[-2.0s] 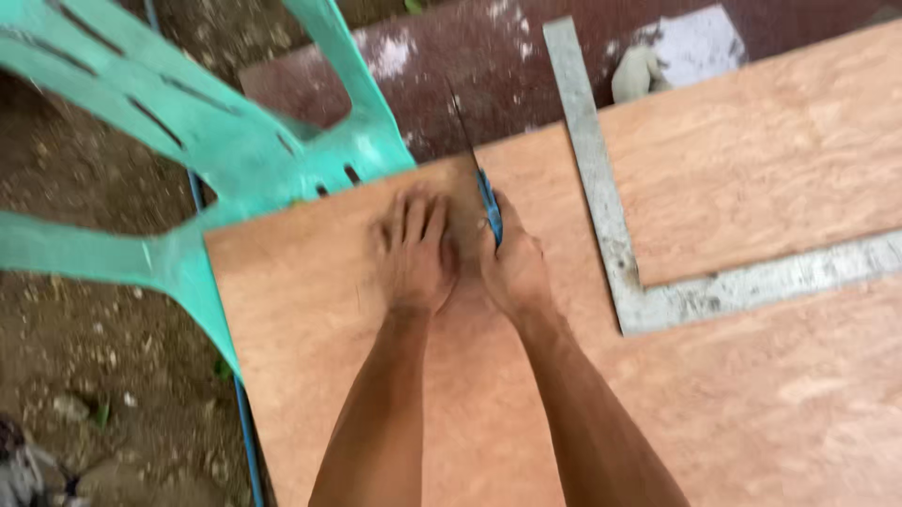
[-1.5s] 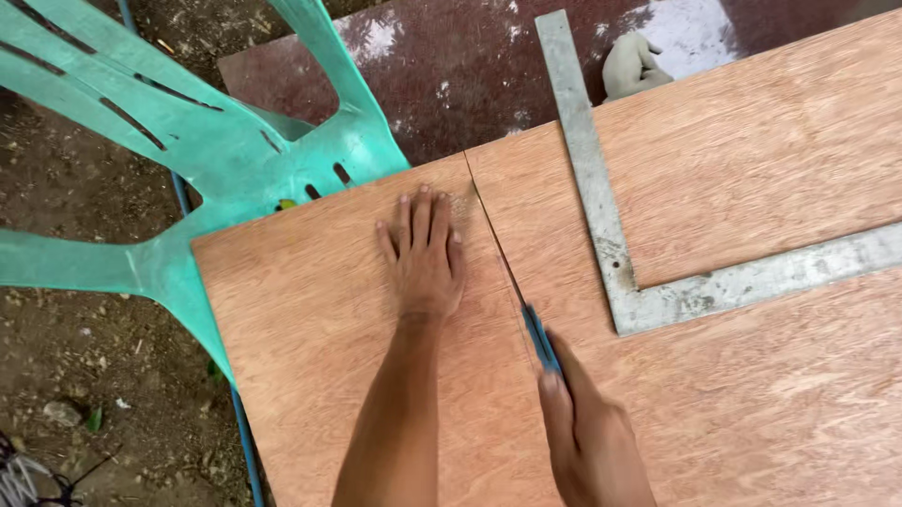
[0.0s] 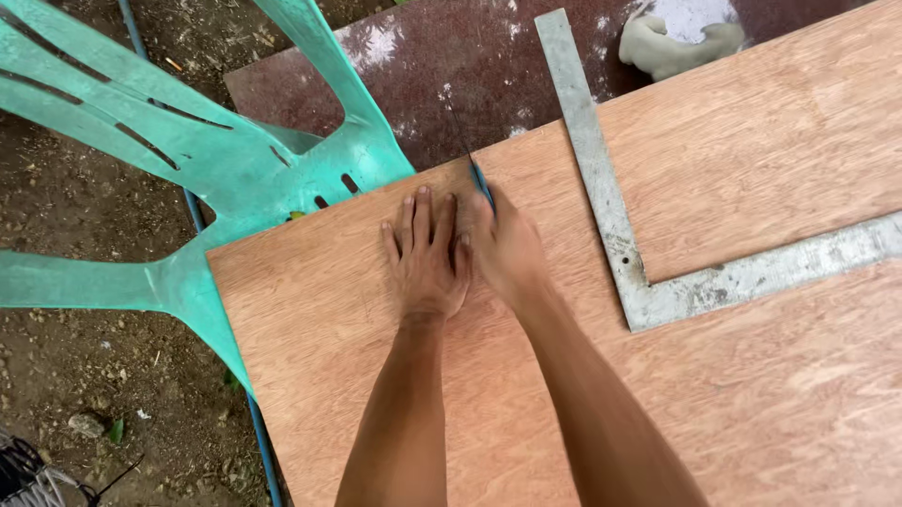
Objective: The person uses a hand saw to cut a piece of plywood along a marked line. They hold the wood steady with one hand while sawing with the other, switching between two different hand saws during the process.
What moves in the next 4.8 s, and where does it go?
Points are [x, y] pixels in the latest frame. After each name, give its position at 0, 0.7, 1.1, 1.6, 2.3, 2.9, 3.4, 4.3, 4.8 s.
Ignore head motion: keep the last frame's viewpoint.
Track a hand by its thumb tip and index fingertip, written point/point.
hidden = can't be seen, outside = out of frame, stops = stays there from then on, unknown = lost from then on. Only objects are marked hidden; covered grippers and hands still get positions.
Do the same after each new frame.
blue-handled hand saw: [474, 166] [518, 264] [483, 185] [504, 237] [485, 186] [479, 173] [506, 236] [487, 181] [513, 247]
left hand: [464, 240]/[449, 194] [466, 237]/[451, 196] [478, 283]/[461, 237] [485, 299]/[467, 255] stops
right hand: [480, 199]/[489, 187] [544, 330]/[547, 305] [485, 207]/[497, 183] [515, 281]/[521, 250] [497, 219]/[500, 200] [494, 221]/[503, 214] [508, 262]/[513, 233] [497, 220]/[507, 192] [504, 273]/[521, 227]

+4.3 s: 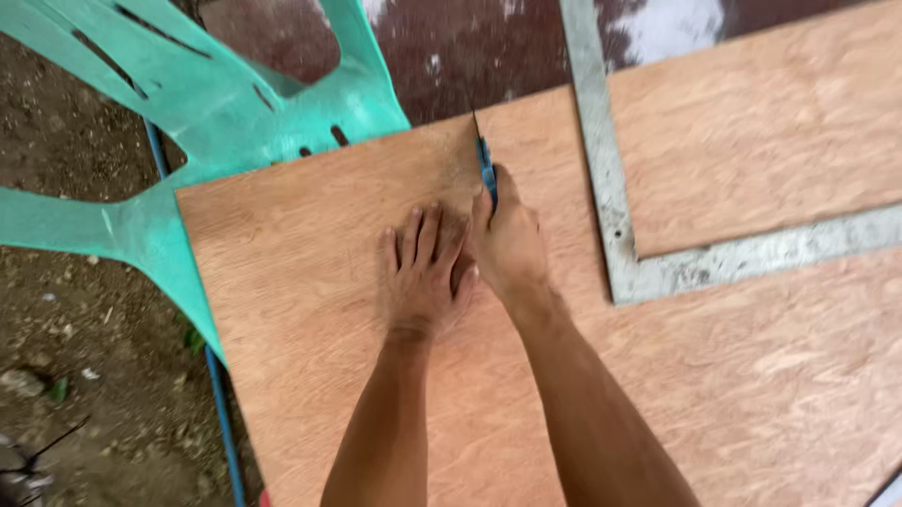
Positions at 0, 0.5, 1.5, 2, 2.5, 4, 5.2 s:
blue-handled hand saw: [482, 146] [514, 213] [477, 124] [483, 145] [503, 195] outside outside
orange-handled hand saw: hidden hidden hidden hidden hidden outside [540, 372]
left hand: [474, 269]/[461, 220] [473, 267]/[460, 219] [474, 267]/[461, 215] [476, 261]/[460, 213] [472, 262]/[458, 214] [464, 263]/[448, 214] [460, 257]/[448, 210]
right hand: [491, 187]/[502, 159] [503, 231]/[522, 186] [482, 161]/[488, 142] [499, 205]/[511, 180] [504, 240]/[512, 209] [862, 451]/[880, 467] [611, 458]/[619, 464]

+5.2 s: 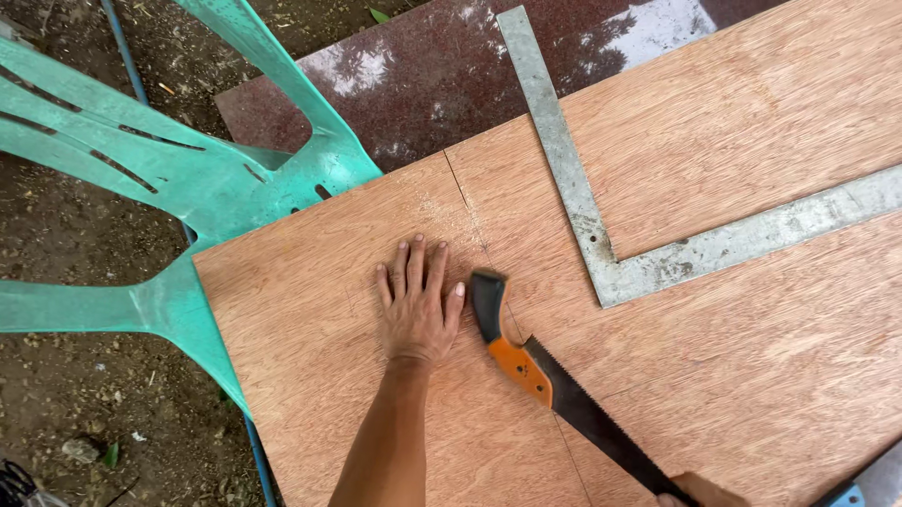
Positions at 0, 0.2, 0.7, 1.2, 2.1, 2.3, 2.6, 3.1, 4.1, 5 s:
orange-handled hand saw: [564, 392] [590, 374] [599, 352] [599, 352] [599, 352] [601, 352] [613, 355] [567, 351] [499, 275] [455, 190]
metal carpenter's square: [610, 282] [610, 282] [630, 276] outside [806, 218] stops
right hand: [649, 475]/[659, 481] [705, 444]/[711, 427] [569, 251]/[607, 202] [818, 335]/[854, 334] [544, 358]/[514, 369] [535, 316]/[542, 341] [545, 328]/[561, 339] [566, 435]/[593, 401] [529, 358]/[544, 324] [467, 228]/[473, 207]

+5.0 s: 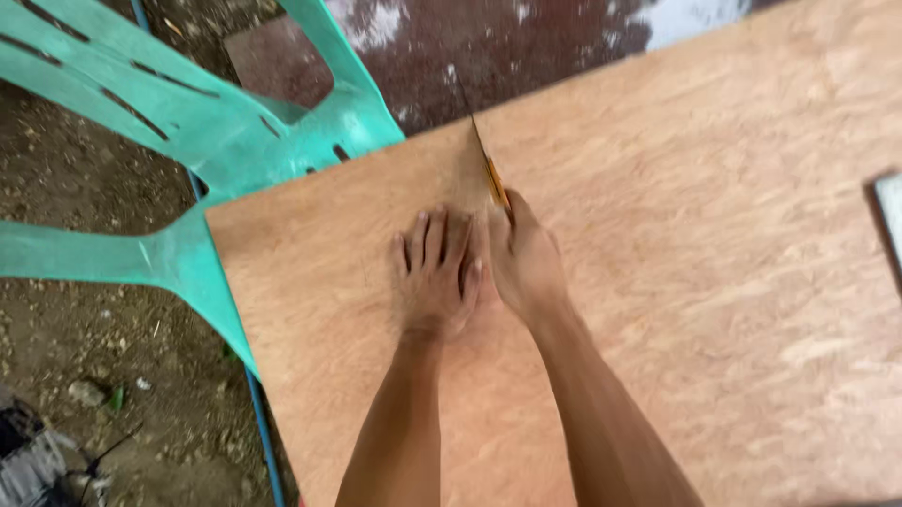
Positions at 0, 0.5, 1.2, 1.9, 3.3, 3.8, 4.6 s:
orange-handled hand saw: [486, 159] [499, 190] [480, 135] [507, 211] [531, 268] [560, 335] [485, 146]
right hand: [494, 200]/[501, 179] [516, 249]/[529, 232] [488, 182]/[504, 160] [528, 277]/[540, 252] [544, 319]/[560, 292] [580, 382]/[591, 361] [505, 208]/[515, 194]

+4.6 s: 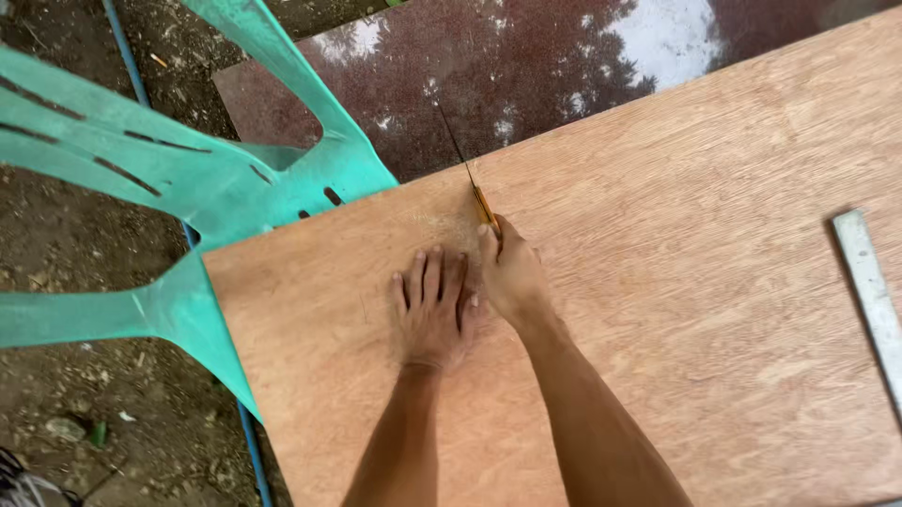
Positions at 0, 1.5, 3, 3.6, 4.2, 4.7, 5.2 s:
orange-handled hand saw: [474, 186] [519, 290] [570, 402] [572, 413] [535, 327] [527, 310] [564, 387]
right hand: [494, 244]/[502, 228] [546, 368]/[555, 345] [607, 468]/[618, 440] [605, 477]/[606, 437] [544, 415]/[567, 371] [546, 394]/[559, 352] [592, 462]/[605, 409]

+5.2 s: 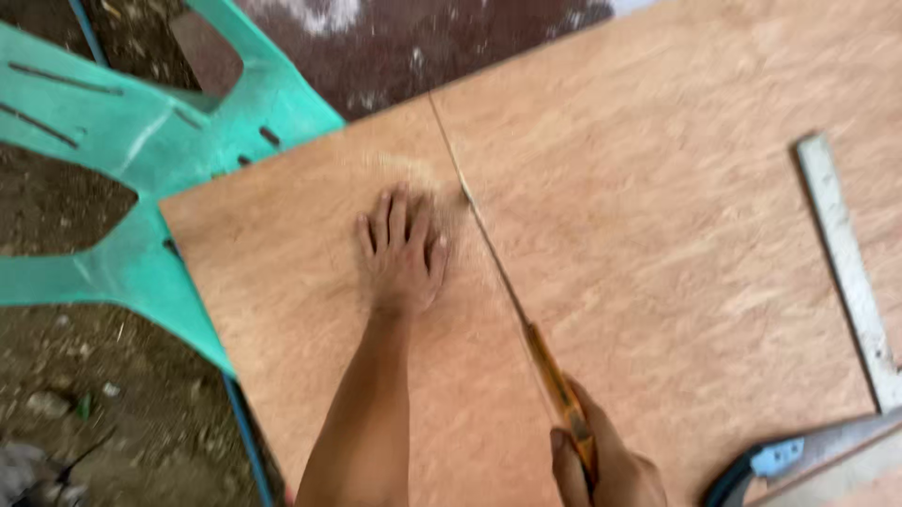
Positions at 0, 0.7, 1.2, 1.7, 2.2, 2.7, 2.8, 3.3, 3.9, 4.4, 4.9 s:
orange-handled hand saw: [526, 321] [520, 316] [511, 293] [458, 170] [460, 176] [525, 319] [521, 316] [466, 192] [466, 185] [463, 178] [516, 315]
right hand: [552, 391]/[567, 342] [547, 410]/[561, 367] [545, 401]/[556, 351] [475, 244]/[489, 209] [479, 255]/[496, 216] [556, 426]/[574, 368] [567, 436]/[583, 377] [484, 262]/[497, 228] [473, 240]/[485, 206] [484, 261]/[497, 226] [537, 401]/[556, 348]

